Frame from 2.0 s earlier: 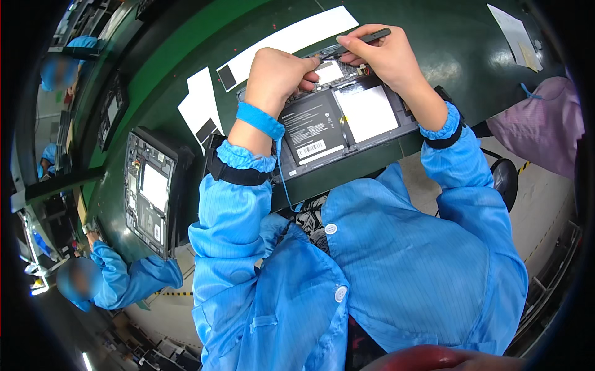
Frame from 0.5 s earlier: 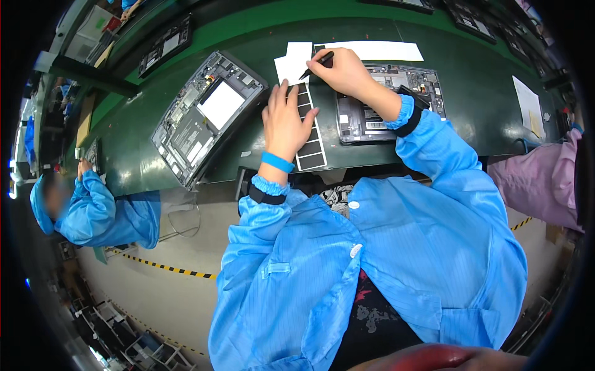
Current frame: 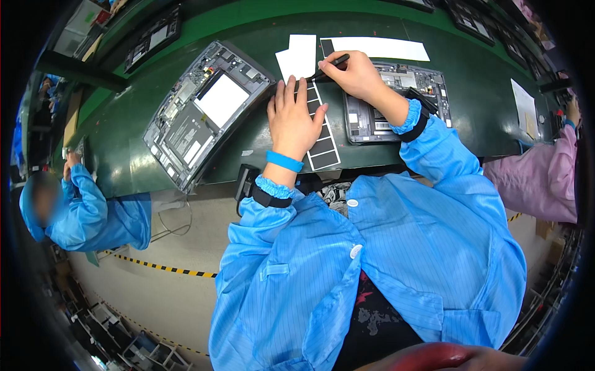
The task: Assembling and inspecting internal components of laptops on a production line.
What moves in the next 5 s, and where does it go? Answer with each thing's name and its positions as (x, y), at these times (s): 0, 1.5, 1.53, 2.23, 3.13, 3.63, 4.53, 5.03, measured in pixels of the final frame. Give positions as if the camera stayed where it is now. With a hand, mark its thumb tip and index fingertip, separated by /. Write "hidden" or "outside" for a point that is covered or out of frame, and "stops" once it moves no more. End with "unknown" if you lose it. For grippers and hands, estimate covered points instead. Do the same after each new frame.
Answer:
black tweezers: (330, 65) (329, 66) (330, 66) (335, 63) (406, 70) (407, 71) (406, 66) (324, 64)
black rectangular adhesive patch: (309, 84) (309, 84) (309, 84) (311, 81) (377, 71) (376, 73) (370, 70) hidden
right hand: (322, 65)/(325, 65) (322, 65)/(322, 63) (320, 67)/(321, 64) (327, 65)/(323, 61) (401, 65)/(394, 64) (402, 66)/(394, 66) (403, 61)/(395, 57) (315, 66)/(319, 63)

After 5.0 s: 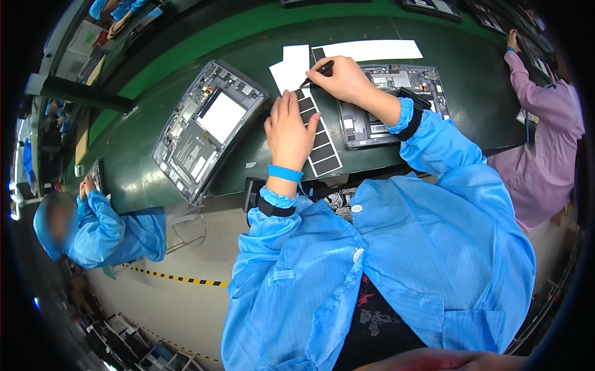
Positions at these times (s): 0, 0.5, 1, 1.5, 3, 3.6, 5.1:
black tweezers: (317, 72) (319, 72) (322, 72) (447, 65) (445, 70) (449, 99) hidden
open laptop chassis with battery: (390, 106) (390, 106) (390, 106) (390, 106) (390, 106) (391, 103) outside
open laptop chassis with battery: (431, 7) (431, 7) (431, 7) (431, 7) (431, 7) (431, 7) (272, 3)
black rectangular adhesive patch: (301, 94) (301, 94) (304, 88) (425, 68) (431, 72) hidden hidden
left hand: (317, 115)/(291, 93) (315, 114)/(291, 91) (317, 112)/(293, 90) (412, 117)/(410, 91) (425, 122)/(428, 96) (356, 147)/(351, 122) (337, 152)/(324, 123)
right hand: (308, 75)/(313, 72) (310, 75)/(317, 72) (310, 76)/(310, 74) (441, 60)/(435, 60) (436, 65)/(431, 63) (440, 101)/(442, 86) outside

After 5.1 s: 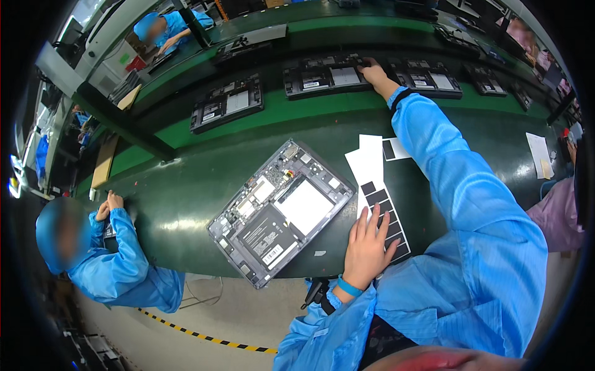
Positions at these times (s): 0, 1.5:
open laptop chassis with battery: (327, 77) (424, 198)
left hand: (396, 240)/(387, 214) (405, 163)/(386, 147)
right hand: (355, 65)/(362, 58) (399, 122)/(398, 128)

